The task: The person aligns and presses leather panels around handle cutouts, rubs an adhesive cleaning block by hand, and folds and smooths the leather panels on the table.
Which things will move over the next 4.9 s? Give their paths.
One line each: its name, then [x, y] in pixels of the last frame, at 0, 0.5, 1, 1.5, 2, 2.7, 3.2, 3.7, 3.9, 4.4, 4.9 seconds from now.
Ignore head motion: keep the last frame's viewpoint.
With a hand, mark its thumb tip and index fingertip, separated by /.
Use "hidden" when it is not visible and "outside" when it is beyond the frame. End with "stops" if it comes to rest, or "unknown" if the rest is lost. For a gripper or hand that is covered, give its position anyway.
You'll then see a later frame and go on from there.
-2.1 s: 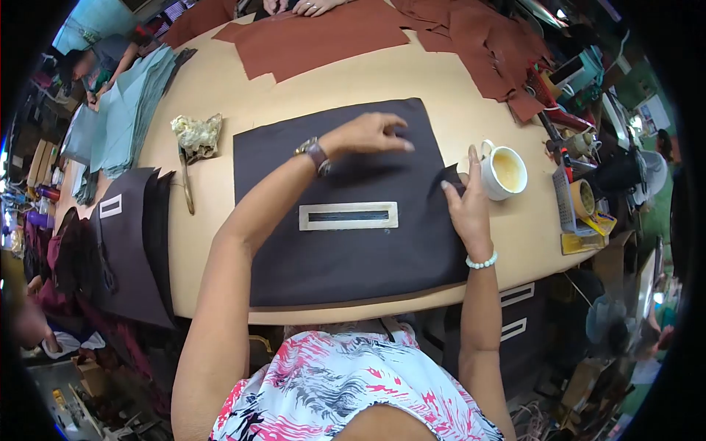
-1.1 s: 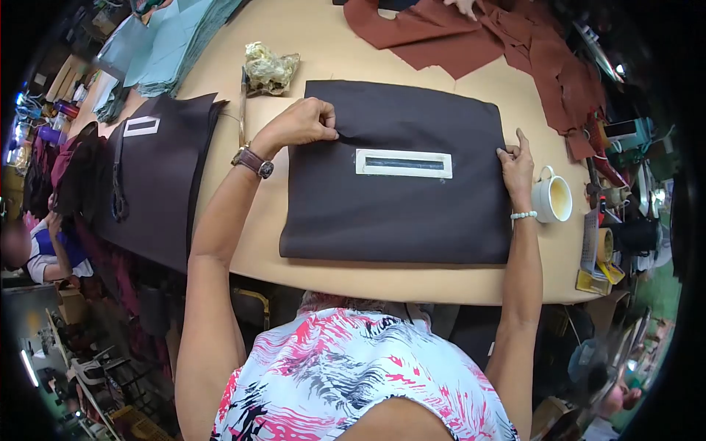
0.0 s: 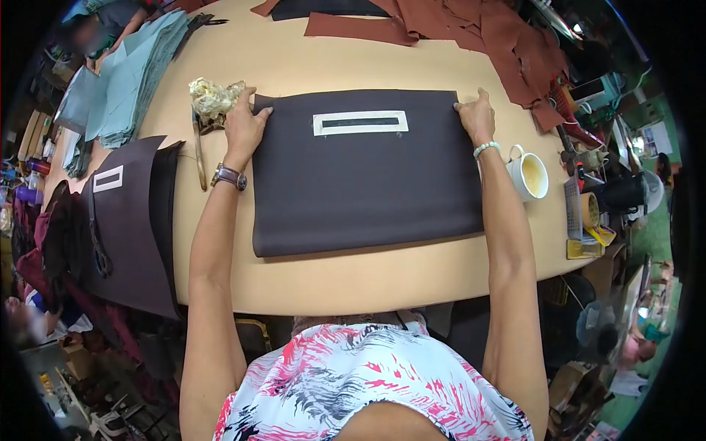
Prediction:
dark leather panel with white-framed slot: [364, 171] [379, 189] [387, 214] [387, 212] [396, 208] [393, 186] [548, 370] [508, 395] [512, 384] [512, 371] [512, 371]
left hand: [269, 109]/[254, 90] [378, 273]/[377, 221] [326, 285]/[313, 245] [280, 253]/[262, 246] [274, 213]/[249, 210] [279, 142]/[279, 114] [472, 335]/[496, 324] [469, 389]/[480, 378] [460, 382]/[465, 370] [456, 372]/[454, 359] [484, 312]/[487, 291]
right hand: [457, 103]/[480, 91] [391, 250]/[413, 202] [455, 255]/[481, 228] [475, 223]/[513, 203] [482, 234]/[515, 204] [479, 113]/[506, 97] [550, 364]/[564, 363] [549, 373]/[564, 366] [543, 338]/[556, 328] [543, 330]/[557, 334] [535, 251]/[571, 247]

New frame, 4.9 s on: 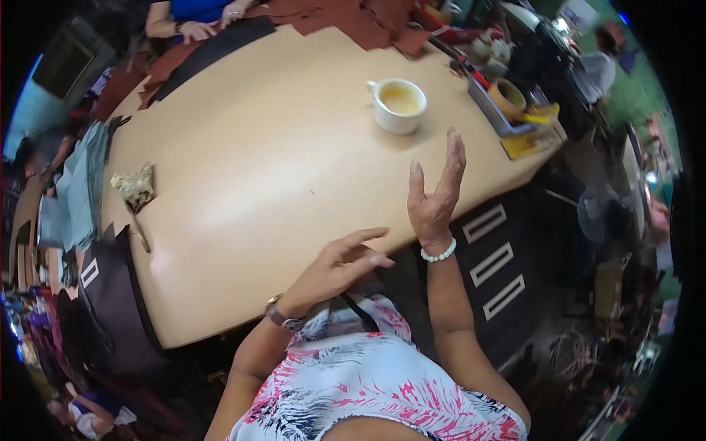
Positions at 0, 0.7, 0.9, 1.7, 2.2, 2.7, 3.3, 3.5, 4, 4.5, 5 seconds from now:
yellowish lump of dried adhesive on a block: [135, 186] [132, 186] [135, 183] [131, 189] [136, 185] [180, 221] [190, 228] [190, 225] [192, 227] [194, 227] [202, 226]
left hand: [380, 256]/[387, 233] [149, 194]/[112, 198] [147, 196]/[115, 193] [146, 195]/[116, 191] [146, 196]/[118, 192] [197, 244]/[155, 220] [212, 255]/[168, 231] [211, 253]/[168, 230] [209, 253]/[171, 229] [209, 252]/[165, 232] [214, 253]/[174, 230]
right hand: [417, 164]/[453, 133] [156, 180]/[139, 163] [140, 174]/[128, 160] [137, 198]/[119, 191] [156, 193]/[130, 190] [203, 243]/[168, 231] [205, 261]/[198, 252] [197, 240]/[197, 238] [204, 268]/[185, 226] [219, 236]/[199, 203] [225, 231]/[211, 205]

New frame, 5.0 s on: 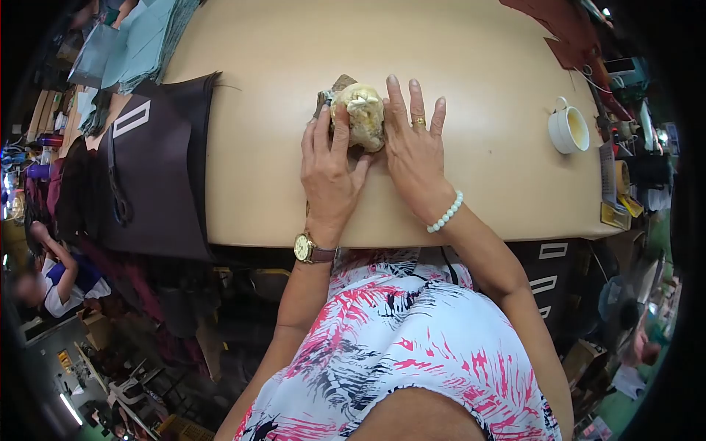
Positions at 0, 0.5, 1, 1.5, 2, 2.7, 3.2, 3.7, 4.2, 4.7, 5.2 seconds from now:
yellowish lump of dried adhesive on a block: [359, 116] [363, 112] [366, 113] [364, 112] [361, 100] [361, 86] [364, 82] [357, 67] [248, 27] [226, 30] [226, 30]
small hammer with wooden handle: hidden hidden hidden hidden hidden hidden [318, 170] [312, 149] [245, 85] [205, 50] [205, 50]
left hand: [367, 156]/[342, 105] [367, 150]/[337, 100] [370, 150]/[333, 99] [371, 153]/[341, 103] [368, 152]/[331, 102] [367, 116]/[327, 76] [367, 104]/[326, 66] [373, 94]/[317, 51] [258, 45]/[209, 22] [333, 26]/[271, 9] [429, 127]/[401, 71]
right hand: [390, 137]/[388, 101] [376, 182]/[364, 147] [420, 116]/[422, 73] [356, 177]/[373, 123] [393, 129]/[388, 103] [512, 98]/[440, 68] [334, 153]/[374, 80] [509, 119]/[447, 96] [505, 207]/[521, 167] [536, 150]/[494, 109] [474, 104]/[417, 66]

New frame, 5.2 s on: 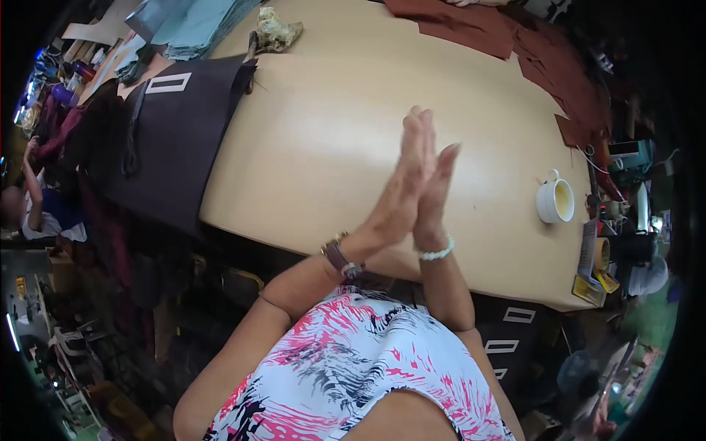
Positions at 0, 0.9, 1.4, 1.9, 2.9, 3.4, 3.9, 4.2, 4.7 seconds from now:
left hand: [417, 162]/[410, 115] [402, 152]/[413, 124] [425, 152]/[421, 144] [382, 160]/[385, 143] [330, 138]/[361, 155] [179, 260]/[197, 218] [187, 265]/[191, 252] [159, 291]/[165, 261] [160, 229]/[164, 180]
right hand: [460, 152]/[424, 114] [404, 173]/[422, 126] [405, 199]/[421, 157] [382, 173]/[382, 128] [335, 226]/[337, 181] [196, 290]/[185, 232] [245, 317]/[229, 299] [219, 305]/[188, 276] [192, 276]/[179, 196]

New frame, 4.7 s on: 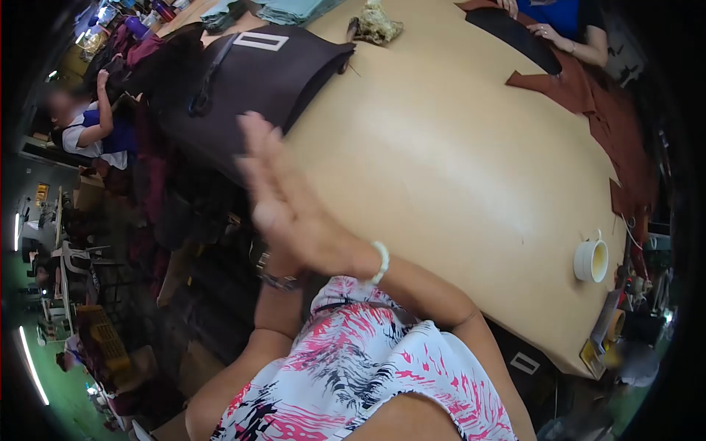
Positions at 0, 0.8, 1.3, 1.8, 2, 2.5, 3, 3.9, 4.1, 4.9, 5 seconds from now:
dark leather panel with white-framed slot: [248, 94] [243, 89] [246, 105] [245, 100] [254, 100] [335, 131] [456, 232] [483, 258] [485, 255] stops
dark scissors: [206, 86] [206, 86] [206, 86] [206, 86] [214, 69] [207, 55] [212, 83] stops
left hand: [237, 168]/[250, 124] [286, 86]/[288, 83] [180, 152]/[192, 159] [188, 84]/[176, 71] [218, 70]/[208, 61] [206, 65]/[200, 57] [455, 128]/[470, 92] [488, 215]/[491, 192] [488, 197]/[490, 188] [484, 196]/[490, 188] unknown
right hand: [258, 224]/[268, 141] [285, 57]/[340, 45] [284, 69]/[333, 45] [286, 71]/[320, 31] [291, 100]/[275, 68] [460, 133]/[461, 95] [542, 293]/[556, 264] [573, 312]/[580, 311] [591, 309]/[591, 308] [584, 258]/[598, 262] [584, 259]/[596, 263]

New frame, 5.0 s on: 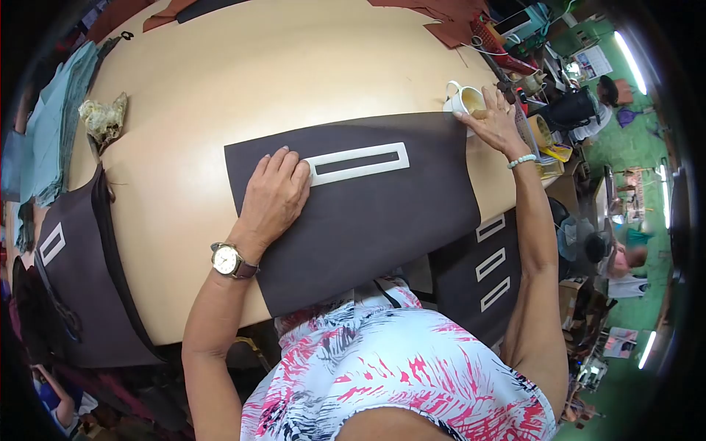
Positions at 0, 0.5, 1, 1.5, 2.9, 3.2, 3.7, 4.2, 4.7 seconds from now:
dark leather panel with white-framed slot: [357, 210] [356, 215] [335, 217] [341, 215] [350, 215] stops
right hand: [459, 118]/[474, 107] [509, 139]/[490, 126] [450, 190]/[421, 146] [428, 186]/[419, 149] [416, 168]/[407, 139] [411, 174]/[399, 143] [380, 177]/[362, 147] [326, 188]/[309, 156] [445, 187]/[463, 148]

